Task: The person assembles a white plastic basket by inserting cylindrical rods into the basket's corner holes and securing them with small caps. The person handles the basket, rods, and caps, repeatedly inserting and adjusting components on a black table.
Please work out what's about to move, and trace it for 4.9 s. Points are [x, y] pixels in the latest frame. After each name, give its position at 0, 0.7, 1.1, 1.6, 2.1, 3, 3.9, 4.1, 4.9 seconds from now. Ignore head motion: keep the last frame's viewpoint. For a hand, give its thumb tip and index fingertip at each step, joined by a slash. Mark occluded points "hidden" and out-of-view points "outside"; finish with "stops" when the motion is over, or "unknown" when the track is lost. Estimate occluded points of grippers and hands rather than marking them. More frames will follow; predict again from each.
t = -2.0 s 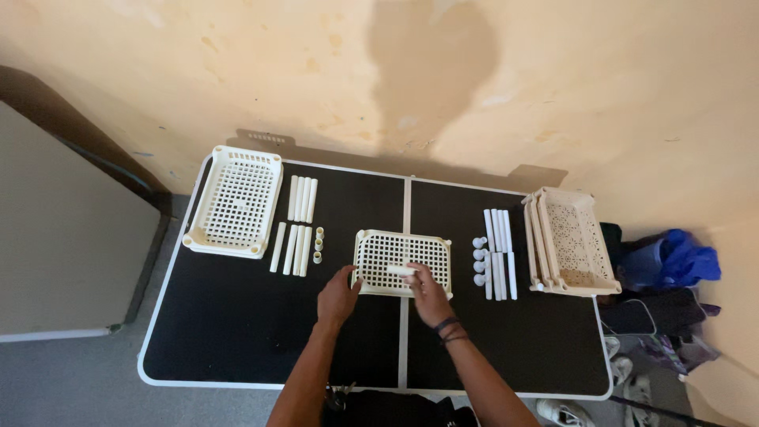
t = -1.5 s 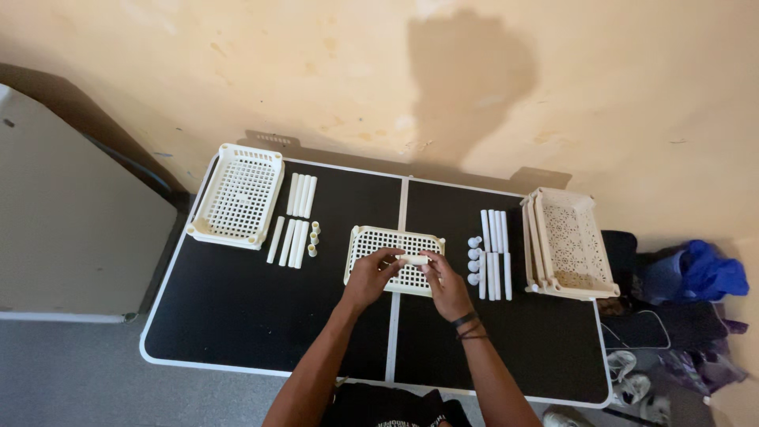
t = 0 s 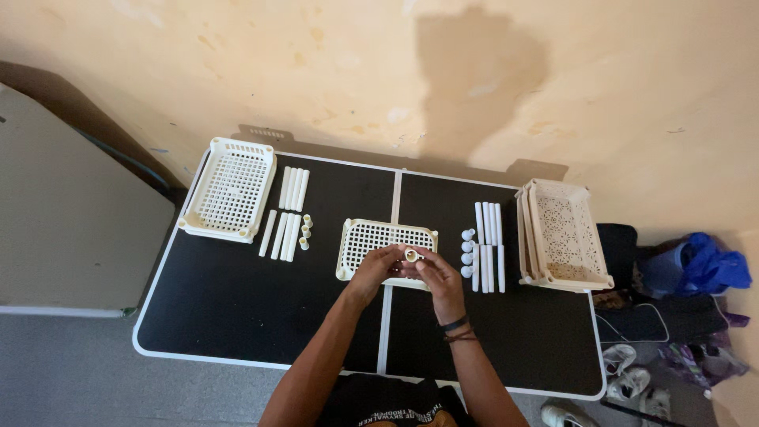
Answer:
left hand: [400, 248]/[413, 254] [404, 246]/[412, 245] [410, 252]/[417, 241] [416, 267]/[425, 257] [418, 289]/[410, 277] [396, 257]/[398, 250] [403, 250]/[415, 258] [404, 253]/[418, 264] [403, 242]/[419, 255]
right hand: [420, 264]/[414, 249] [414, 270]/[408, 264] [415, 271]/[411, 266] [428, 261]/[416, 255] [424, 253]/[418, 247] [426, 260]/[425, 251] [418, 268]/[418, 249] [418, 266]/[418, 250] [417, 268]/[410, 264]

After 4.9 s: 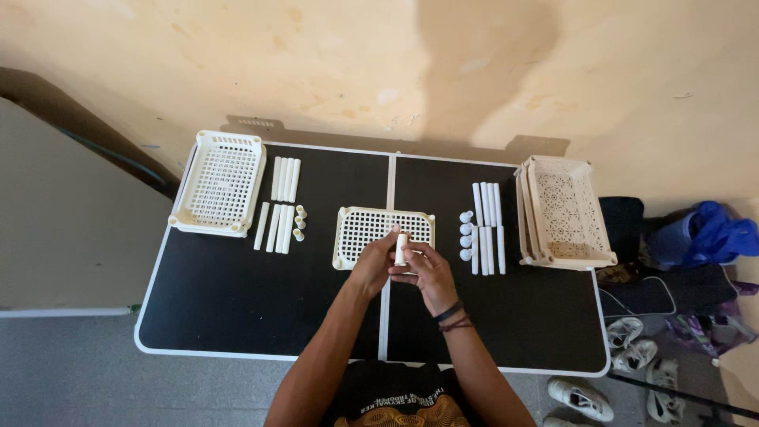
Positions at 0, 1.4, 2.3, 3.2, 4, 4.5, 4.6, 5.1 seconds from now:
left hand: [395, 227]/[412, 239] [396, 249]/[399, 233] [391, 237]/[401, 232] [399, 241]/[403, 228] [393, 252]/[393, 243] [384, 247]/[390, 241] stops
right hand: [410, 252]/[403, 248] [422, 240]/[420, 228] [415, 251]/[408, 247] [409, 254]/[406, 248] [419, 249]/[420, 235] [421, 250]/[411, 246] [420, 252]/[409, 249] [414, 256]/[405, 257]

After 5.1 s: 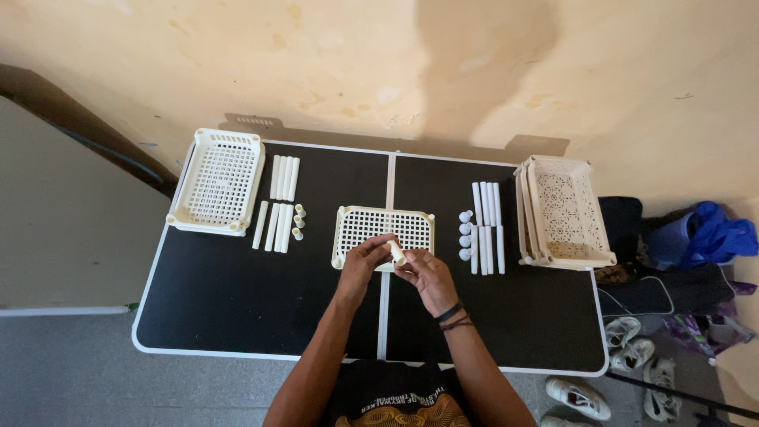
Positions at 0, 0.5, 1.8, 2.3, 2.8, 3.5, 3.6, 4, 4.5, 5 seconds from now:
short cream plastic tube cap: [396, 253] [400, 253] [409, 256] [405, 259] [401, 259] [402, 250] [402, 249] [383, 244] [303, 201] [290, 184]
left hand: [386, 245]/[394, 238] [394, 247]/[397, 236] [402, 261]/[413, 254] [399, 264]/[395, 259] [391, 249]/[400, 251] [400, 243]/[407, 237] [401, 247]/[405, 239] [383, 248]/[387, 237] [290, 211]/[301, 201] [283, 185]/[290, 183]
right hand: [413, 255]/[404, 256] [405, 261]/[405, 258] [419, 247]/[410, 240] [413, 250]/[412, 240] [413, 259]/[410, 250] [402, 264]/[406, 248] [401, 262]/[403, 248] [381, 252]/[389, 237] [301, 208]/[305, 194] [296, 179]/[299, 181]

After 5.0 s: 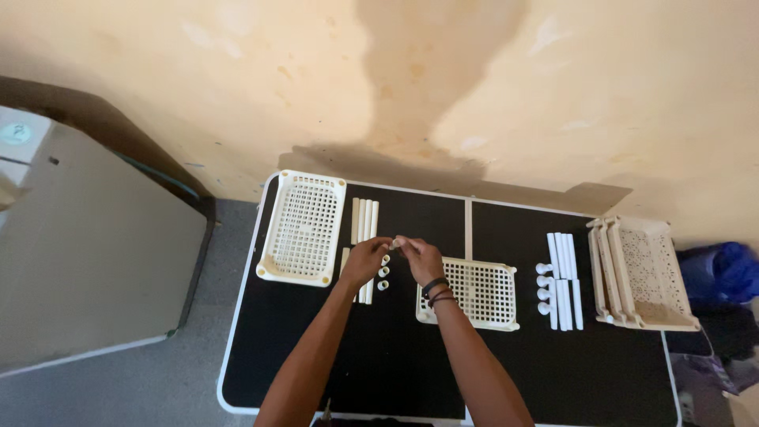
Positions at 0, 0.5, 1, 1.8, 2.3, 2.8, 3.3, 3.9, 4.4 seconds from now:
white plastic lattice basket: [467, 293] [467, 293] [467, 293] [467, 293] [467, 293] [467, 293] [466, 297] [477, 294] [490, 302]
left hand: [386, 245]/[388, 241] [380, 240]/[382, 242] [379, 242]/[381, 245] [404, 244]/[397, 217] [473, 278]/[466, 248] [478, 297]/[465, 269] [446, 304]/[422, 282] [456, 294]/[422, 280] [445, 297]/[442, 290]
right hand: [401, 240]/[398, 239] [392, 241]/[392, 240] [387, 245]/[388, 244] [421, 244]/[435, 218] [509, 275]/[529, 249] [527, 290]/[548, 265] [501, 305]/[518, 286] [520, 298]/[532, 285] [566, 306]/[544, 294]

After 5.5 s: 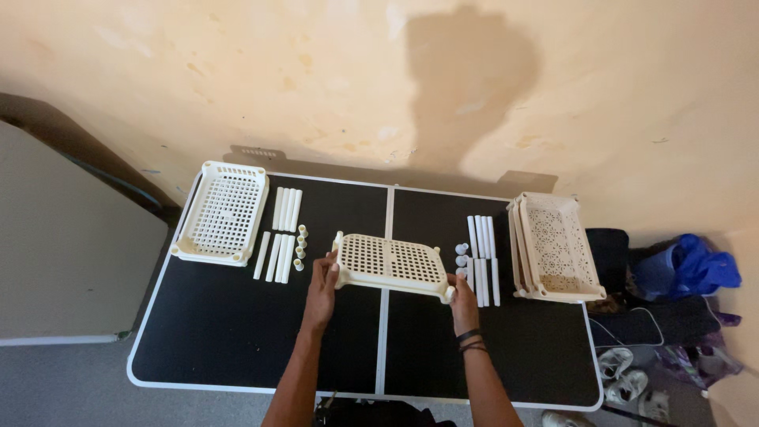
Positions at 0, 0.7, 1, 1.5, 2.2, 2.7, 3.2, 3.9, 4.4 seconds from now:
white plastic lattice basket: [391, 264] [386, 280] [394, 287] [394, 289] [391, 263] [413, 278] [412, 275] [396, 252] [399, 264]
left hand: [335, 263]/[339, 266] [316, 253]/[341, 252] [340, 254]/[366, 257] [349, 262]/[375, 263] [310, 258]/[318, 251] [448, 360]/[441, 312] [440, 358]/[434, 317] [355, 268]/[324, 242] [334, 256]/[334, 240]
right hand: [462, 275]/[444, 274] [414, 327]/[439, 298] [386, 346]/[413, 314] [385, 343]/[416, 309] [454, 300]/[463, 268] [456, 268]/[409, 251] [458, 257]/[411, 242] [482, 281]/[463, 255] [464, 268]/[462, 255]

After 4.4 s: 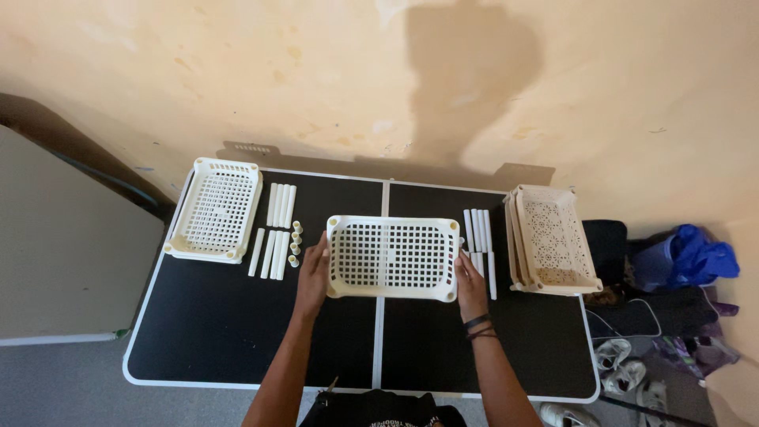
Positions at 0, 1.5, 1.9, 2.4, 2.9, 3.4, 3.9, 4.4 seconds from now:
left hand: [327, 250]/[327, 234] [321, 254]/[321, 251] [321, 258]/[321, 253] [302, 250]/[321, 241] [331, 241]/[366, 231] [351, 255]/[377, 246] [318, 254]/[330, 245] [355, 274]/[306, 258]
right hand: [457, 260]/[455, 248] [451, 266]/[444, 273] [449, 263]/[441, 270] [449, 268]/[436, 266] [407, 293]/[391, 283] [400, 291]/[385, 281] [472, 271]/[458, 272] [447, 248]/[421, 244]

